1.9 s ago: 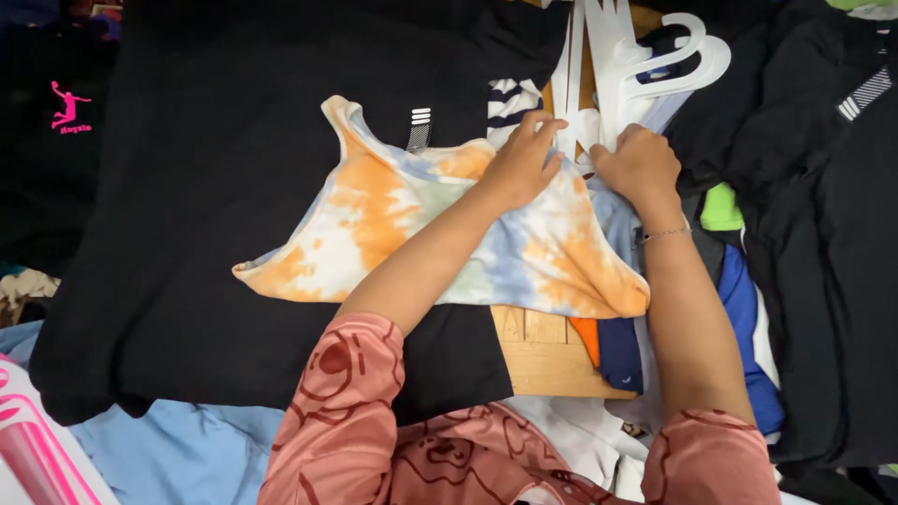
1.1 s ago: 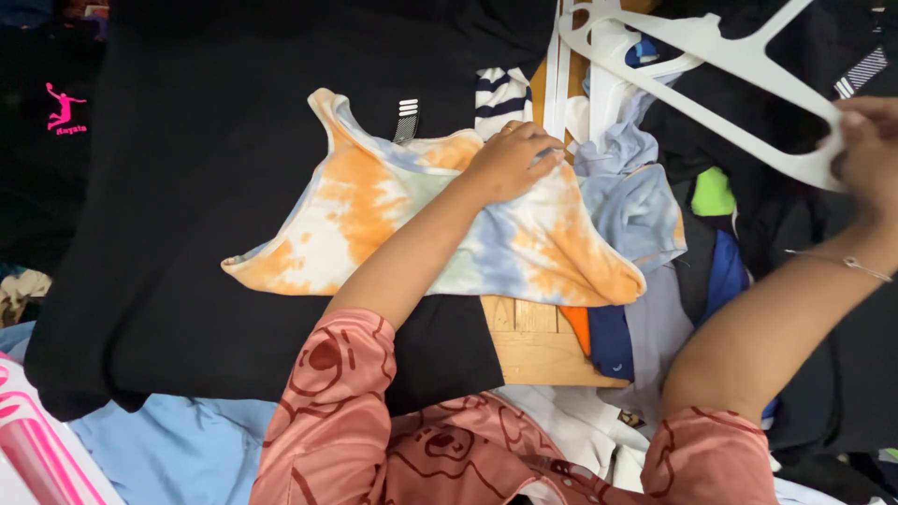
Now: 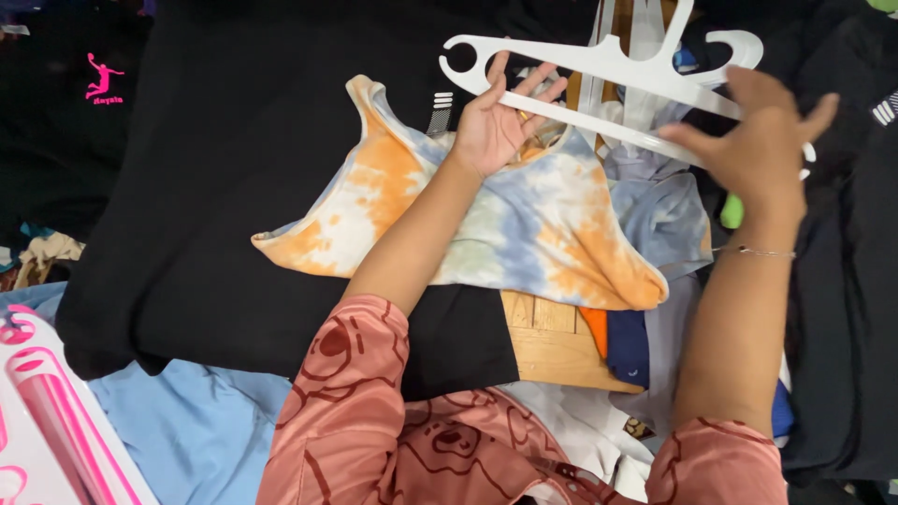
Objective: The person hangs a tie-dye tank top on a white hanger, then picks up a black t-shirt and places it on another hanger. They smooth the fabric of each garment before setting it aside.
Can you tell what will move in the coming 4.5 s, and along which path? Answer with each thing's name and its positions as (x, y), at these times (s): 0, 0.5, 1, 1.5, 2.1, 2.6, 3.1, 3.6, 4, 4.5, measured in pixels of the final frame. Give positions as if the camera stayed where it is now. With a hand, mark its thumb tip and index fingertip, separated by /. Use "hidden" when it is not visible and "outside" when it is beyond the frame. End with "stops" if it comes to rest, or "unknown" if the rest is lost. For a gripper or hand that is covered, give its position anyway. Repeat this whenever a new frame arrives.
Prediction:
white plastic hanger: (638, 87) (633, 85) (573, 63) (561, 73) (550, 64) (544, 70) (469, 94) (453, 103) (462, 94) (444, 70)
left hand: (505, 74)/(507, 42) (502, 82)/(503, 68) (374, 102)/(391, 94) (360, 99)/(371, 71) (380, 105)/(390, 58) (392, 91)/(397, 57) (403, 113)/(421, 56) (401, 110)/(410, 45) (445, 103)/(457, 54) (388, 71)/(359, 75)
right hand: (660, 132)/(725, 74) (631, 149)/(685, 74) (575, 121)/(611, 33) (564, 139)/(594, 59) (559, 135)/(578, 52) (545, 147)/(568, 58) (484, 161)/(502, 89) (474, 162)/(481, 103) (477, 158)/(493, 91) (496, 126)/(512, 113)

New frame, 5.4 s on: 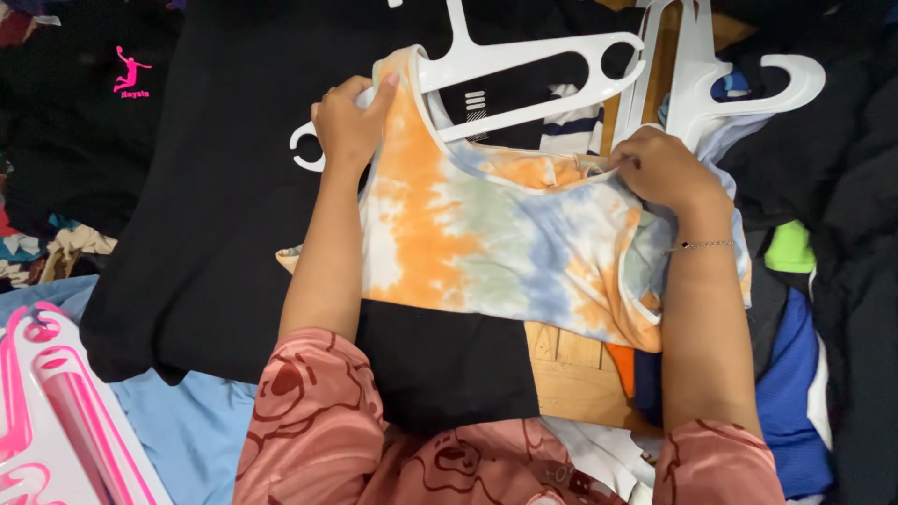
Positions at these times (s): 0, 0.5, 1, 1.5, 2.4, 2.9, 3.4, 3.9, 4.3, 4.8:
tie-dye tank top: (498, 245) (501, 242) (499, 243) (491, 243) (500, 241) (502, 235) (465, 193) (357, 156) (356, 118) (330, 105)
white plastic hanger: (470, 77) (473, 102) (471, 113) (498, 123) (524, 110) (531, 80) (460, 5) outside outside outside
left hand: (395, 76)/(383, 103) (403, 86)/(384, 95) (410, 92)/(386, 101) (435, 98)/(407, 121) (398, 84)/(385, 93) (370, 78)/(372, 99) (323, 234)/(358, 216) (184, 143)/(216, 119) (184, 105)/(185, 97) (74, 76)/(63, 52)
right hand: (628, 162)/(609, 173) (653, 155)/(624, 154) (647, 140)/(624, 121) (568, 156)/(565, 117) (644, 123)/(647, 113) (652, 106)/(658, 97) (606, 32)/(600, 7) (480, 0)/outside outside outside

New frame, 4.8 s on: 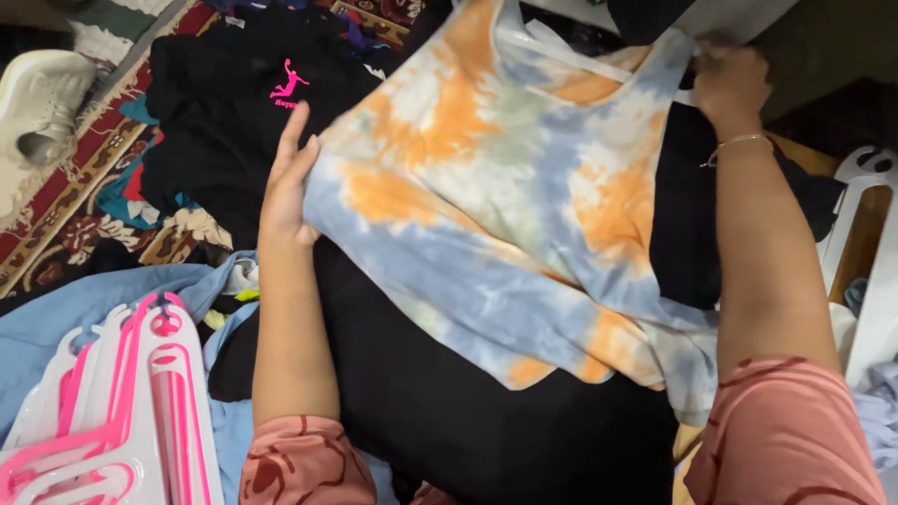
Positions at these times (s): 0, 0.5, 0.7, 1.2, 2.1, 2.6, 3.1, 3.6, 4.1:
tie-dye tank top: (512, 203) (518, 214) (526, 212) (513, 207) (512, 216) (518, 244) (532, 256) (520, 280) (488, 311)
white plastic hanger: (582, 49) (602, 48) (598, 46) (577, 18) (601, 67) stops
left hand: (317, 141)/(303, 108) (350, 170)/(320, 150) (354, 174)/(326, 154) (357, 173)/(329, 151) (386, 216)/(334, 161) (399, 258)/(325, 221) (419, 295)/(428, 283) (350, 336)/(357, 312) (267, 350)/(249, 285)
right hand: (702, 52)/(696, 49) (694, 114)/(694, 108) (667, 124)/(708, 68) (654, 62)/(692, 14) (656, 236)/(658, 242) (663, 327)/(671, 328) (730, 320)/(747, 341) (746, 378)/(741, 391) (696, 488)/(683, 457)

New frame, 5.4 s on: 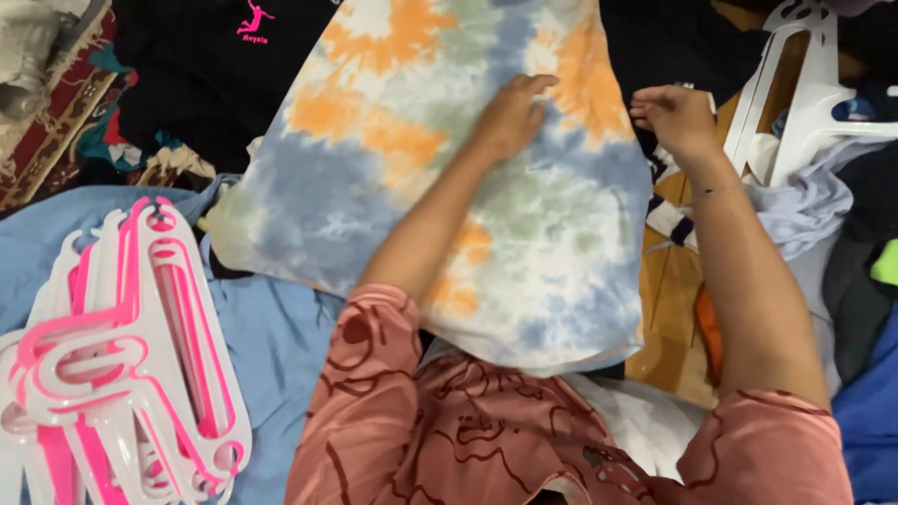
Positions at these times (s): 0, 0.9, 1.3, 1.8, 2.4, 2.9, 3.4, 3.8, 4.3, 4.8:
tie-dye tank top: (449, 168) (441, 164) (450, 163) (452, 150) (457, 148) (449, 156) (463, 179) (467, 168) stops
navy and white striped garment: (669, 210) (669, 210) (669, 210) (667, 185) (684, 130) stops
left hand: (539, 105)/(557, 80) (571, 97)/(560, 47) (592, 130)/(598, 95) (617, 159)/(626, 111) (625, 170)/(621, 112) (607, 166)/(627, 156) (339, 42)/(328, 25) (325, 7)/(321, 16) (301, 7)/outside (402, 6)/outside
right hand: (647, 100)/(635, 99) (568, 74)/(579, 75) (646, 60)/(663, 69) (664, 229)/(672, 237) (633, 95)/(641, 121) (626, 64)/(622, 52) (580, 95)/(603, 67) (582, 96)/(598, 71) (587, 98)/(602, 72) (576, 91)/(585, 58)

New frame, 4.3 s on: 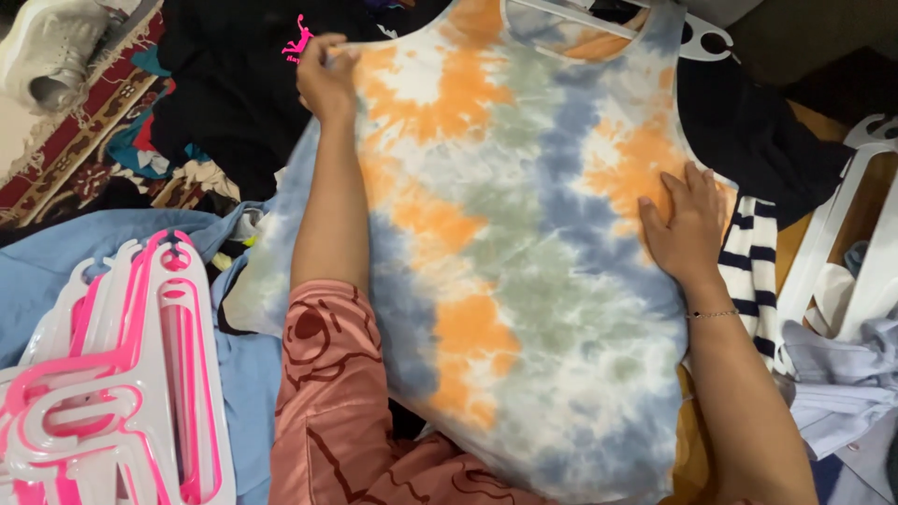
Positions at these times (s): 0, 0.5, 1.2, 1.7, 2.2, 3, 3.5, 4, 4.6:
white plastic hanger: (596, 17) (596, 17) (596, 17) (596, 17) outside (573, 6) stops
left hand: (355, 61)/(347, 46) (461, 76)/(459, 40) (540, 105)/(517, 61) (538, 104)/(518, 59) (540, 102)/(520, 58) (519, 122)/(508, 88) (667, 235)/(670, 178) outside outside
right hand: (645, 203)/(664, 176) (636, 199)/(651, 167) (652, 122)/(668, 133) (655, 64)/(678, 33) (656, 56)/(681, 25) (616, 185)/(643, 147) (691, 270)/(708, 238) outside outside

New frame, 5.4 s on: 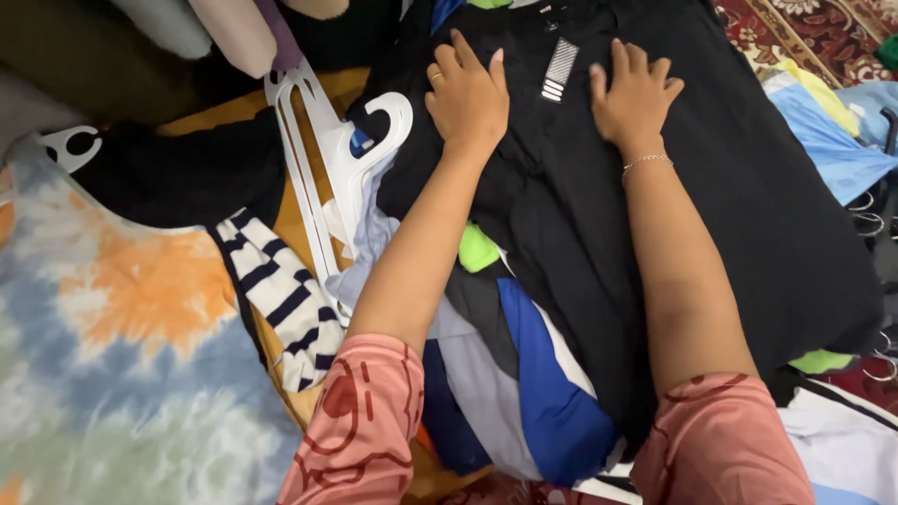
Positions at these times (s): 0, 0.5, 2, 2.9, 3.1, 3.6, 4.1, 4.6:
black t-shirt with white striped logo: (659, 210) (653, 189) (675, 284) (658, 303) (661, 312) (536, 284) (333, 373) (252, 465)
left hand: (498, 55)/(455, 33) (502, 91)/(517, 98) (579, 244)/(604, 232) (542, 282)/(553, 267) (568, 359)/(558, 316) (436, 309)/(445, 306) (168, 353)/(205, 339) outside
right hand: (595, 68)/(617, 41) (620, 51)/outside (744, 230)/(770, 187) (703, 298)/(718, 253) (718, 303)/(736, 262) (588, 333)/(634, 323) (342, 376)/(383, 349) (236, 340)/(257, 338)

